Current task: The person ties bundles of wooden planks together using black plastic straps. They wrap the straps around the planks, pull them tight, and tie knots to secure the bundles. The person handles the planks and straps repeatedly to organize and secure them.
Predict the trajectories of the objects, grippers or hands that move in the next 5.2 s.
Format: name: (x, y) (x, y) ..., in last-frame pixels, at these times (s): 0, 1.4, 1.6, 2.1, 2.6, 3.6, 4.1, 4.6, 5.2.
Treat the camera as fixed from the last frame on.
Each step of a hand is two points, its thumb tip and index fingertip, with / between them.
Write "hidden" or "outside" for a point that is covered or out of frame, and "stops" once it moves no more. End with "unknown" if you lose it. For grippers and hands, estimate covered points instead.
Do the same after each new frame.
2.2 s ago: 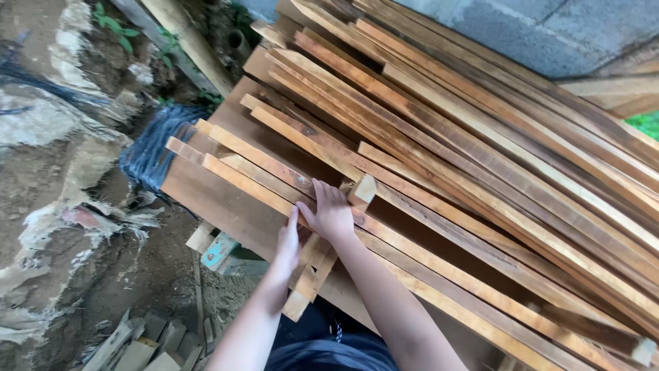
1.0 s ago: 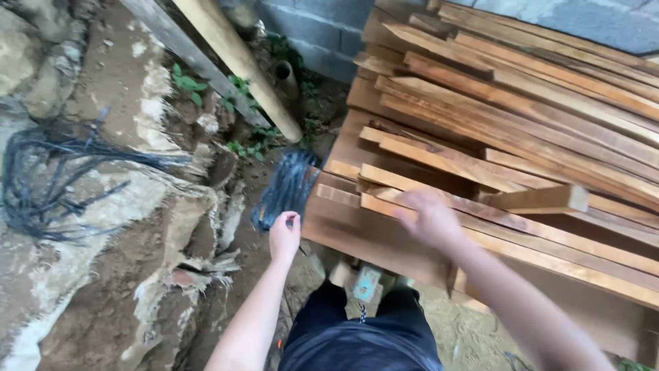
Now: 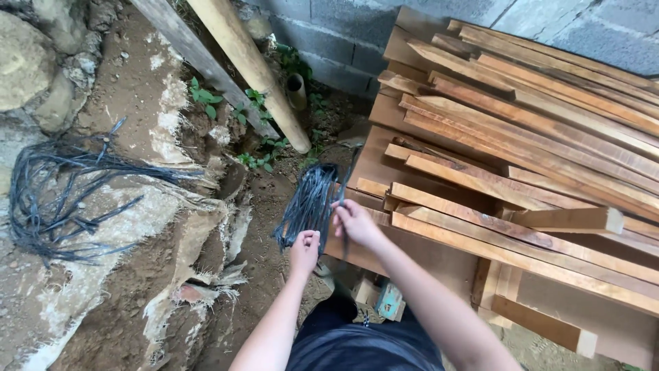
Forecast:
black plastic strap: (343, 201) (477, 245) (476, 243) (429, 257) (475, 247) (507, 199) (490, 196) (484, 197) (492, 191)
left hand: (319, 235)/(317, 236) (429, 241)/(438, 231) (432, 239)/(438, 232) (432, 243)/(429, 245) (470, 256)/(477, 255) (509, 224)/(509, 218) (514, 216)/(516, 217) (492, 200)/(480, 186) (507, 195)/(504, 182)
right hand: (340, 208)/(333, 205) (457, 199)/(452, 208) (459, 200)/(458, 209) (452, 203)/(451, 204) (497, 192)/(483, 194) (514, 204)/(498, 206) (484, 212)/(480, 210) (486, 216)/(483, 218) (494, 209)/(486, 208)

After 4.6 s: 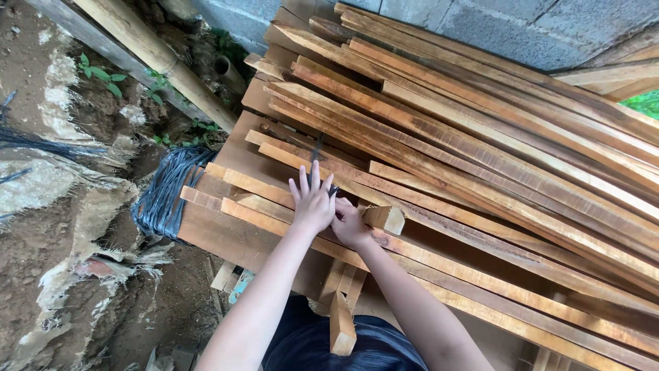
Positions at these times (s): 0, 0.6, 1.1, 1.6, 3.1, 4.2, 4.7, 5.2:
black plastic strap: (327, 189) (322, 181) (329, 193) (320, 181) (322, 190) (307, 207) (310, 213) (309, 214)
left hand: (334, 193)/(330, 177) (325, 187)/(332, 172) (293, 193)/(311, 197) (328, 177)/(340, 182) (328, 188)/(333, 194) (322, 211)/(319, 208) (322, 219)/(320, 216) (315, 212)/(313, 208)
right hand: (324, 209)/(321, 211) (330, 202)/(323, 200) (332, 197)/(325, 196) (328, 199)/(322, 201) (328, 200)/(328, 213) (324, 212)/(318, 205) (326, 217)/(323, 219) (319, 217)/(314, 208)

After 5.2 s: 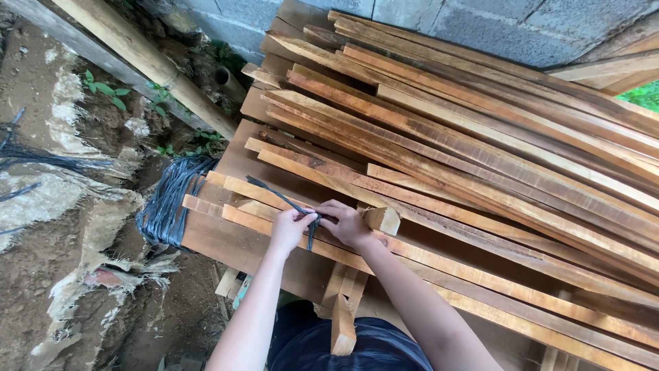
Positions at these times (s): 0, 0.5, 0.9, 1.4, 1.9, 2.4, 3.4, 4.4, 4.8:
black plastic strap: (310, 217) (322, 209) (322, 215) (321, 217) (321, 200) (325, 201) (316, 197) (325, 210) (323, 210)
left hand: (316, 216)/(314, 212) (319, 206)/(325, 209) (318, 227)/(325, 237) (321, 235)/(311, 215) (324, 210)/(326, 221) (326, 214)/(324, 226) (315, 206)/(320, 215) (326, 222)/(330, 232) (321, 228)/(327, 238)
right hand: (319, 220)/(315, 211) (330, 197)/(324, 204) (332, 197)/(330, 205) (330, 196)/(331, 206) (329, 204)/(326, 213) (329, 197)/(328, 206) (326, 190)/(323, 198) (324, 194)/(332, 201) (328, 207)/(333, 206)

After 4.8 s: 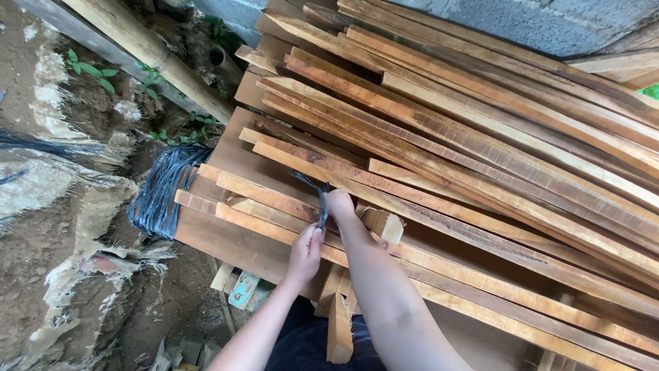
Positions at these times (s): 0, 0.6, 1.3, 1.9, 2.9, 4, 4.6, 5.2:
left hand: (319, 231)/(325, 241) (319, 181)/(319, 186) (317, 209)/(320, 207) (323, 204)/(323, 205) (325, 204)/(321, 206) (317, 193)/(308, 193) (327, 197)/(322, 201) (330, 189)/(324, 194)
right hand: (328, 203)/(334, 203) (321, 185)/(324, 205) (331, 190)/(326, 198) (332, 206)/(331, 199) (334, 212)/(326, 202) (339, 230)/(340, 226) (334, 230)/(340, 229) (331, 233)/(342, 233)

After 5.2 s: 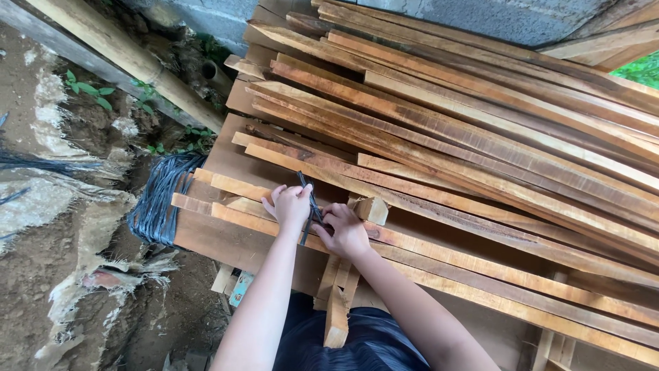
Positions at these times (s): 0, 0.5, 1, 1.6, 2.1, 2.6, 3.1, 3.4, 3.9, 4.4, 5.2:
black plastic strap: (313, 209) (312, 208) (307, 205) (322, 202) (323, 200) (321, 202) (320, 199) (321, 207) stops
bundle of wooden planks: (417, 264) (417, 264) (417, 264) (417, 264) (417, 264) (417, 264) (417, 264) (415, 253) (416, 257) (420, 257) (427, 254)
left hand: (313, 185)/(309, 190) (314, 184)/(308, 188) (312, 188)/(307, 192) (322, 197)/(318, 197) (321, 199)/(318, 200) (321, 195)/(320, 197) (306, 197)/(300, 180) (297, 218)/(255, 226) (286, 211)/(294, 222) (288, 211)/(301, 227) (235, 230)/(232, 231)
right hand: (315, 226)/(326, 226) (323, 220)/(322, 213) (309, 202)/(308, 198) (325, 175)/(319, 185) (328, 172)/(322, 181) (324, 170)/(319, 178) (318, 176)/(321, 187) (292, 201)/(319, 209) (287, 211)/(313, 212) (290, 211)/(318, 207) (201, 238)/(200, 229)

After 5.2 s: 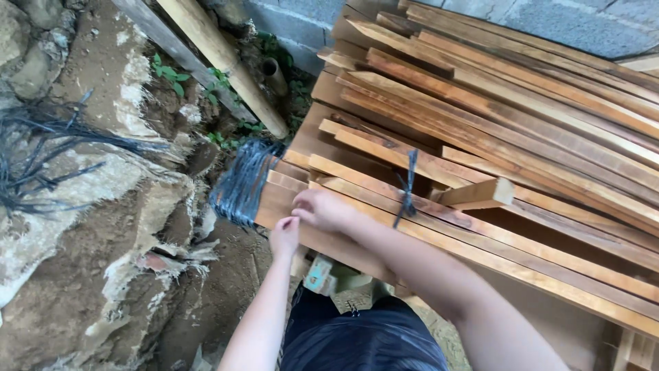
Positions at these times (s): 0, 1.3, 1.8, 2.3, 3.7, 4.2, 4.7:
black plastic strap: hidden (264, 186) (289, 180) (429, 222) (533, 266) (615, 290) (619, 298)
bundle of wooden planks: (505, 250) (505, 250) (505, 250) (505, 250) (544, 277) (548, 279) (551, 277)
left hand: (298, 217)/(293, 218) (250, 206)/(252, 205) (251, 202)/(252, 200) (375, 213)/(378, 209) (449, 239)/(436, 226) (548, 309)/(573, 263) (545, 305)/(566, 256)
right hand: (297, 212)/(294, 204) (256, 177)/(264, 181) (283, 165)/(282, 171) (421, 200)/(421, 210) (531, 274)/(537, 273) (608, 297)/(614, 303) (615, 302)/(617, 304)

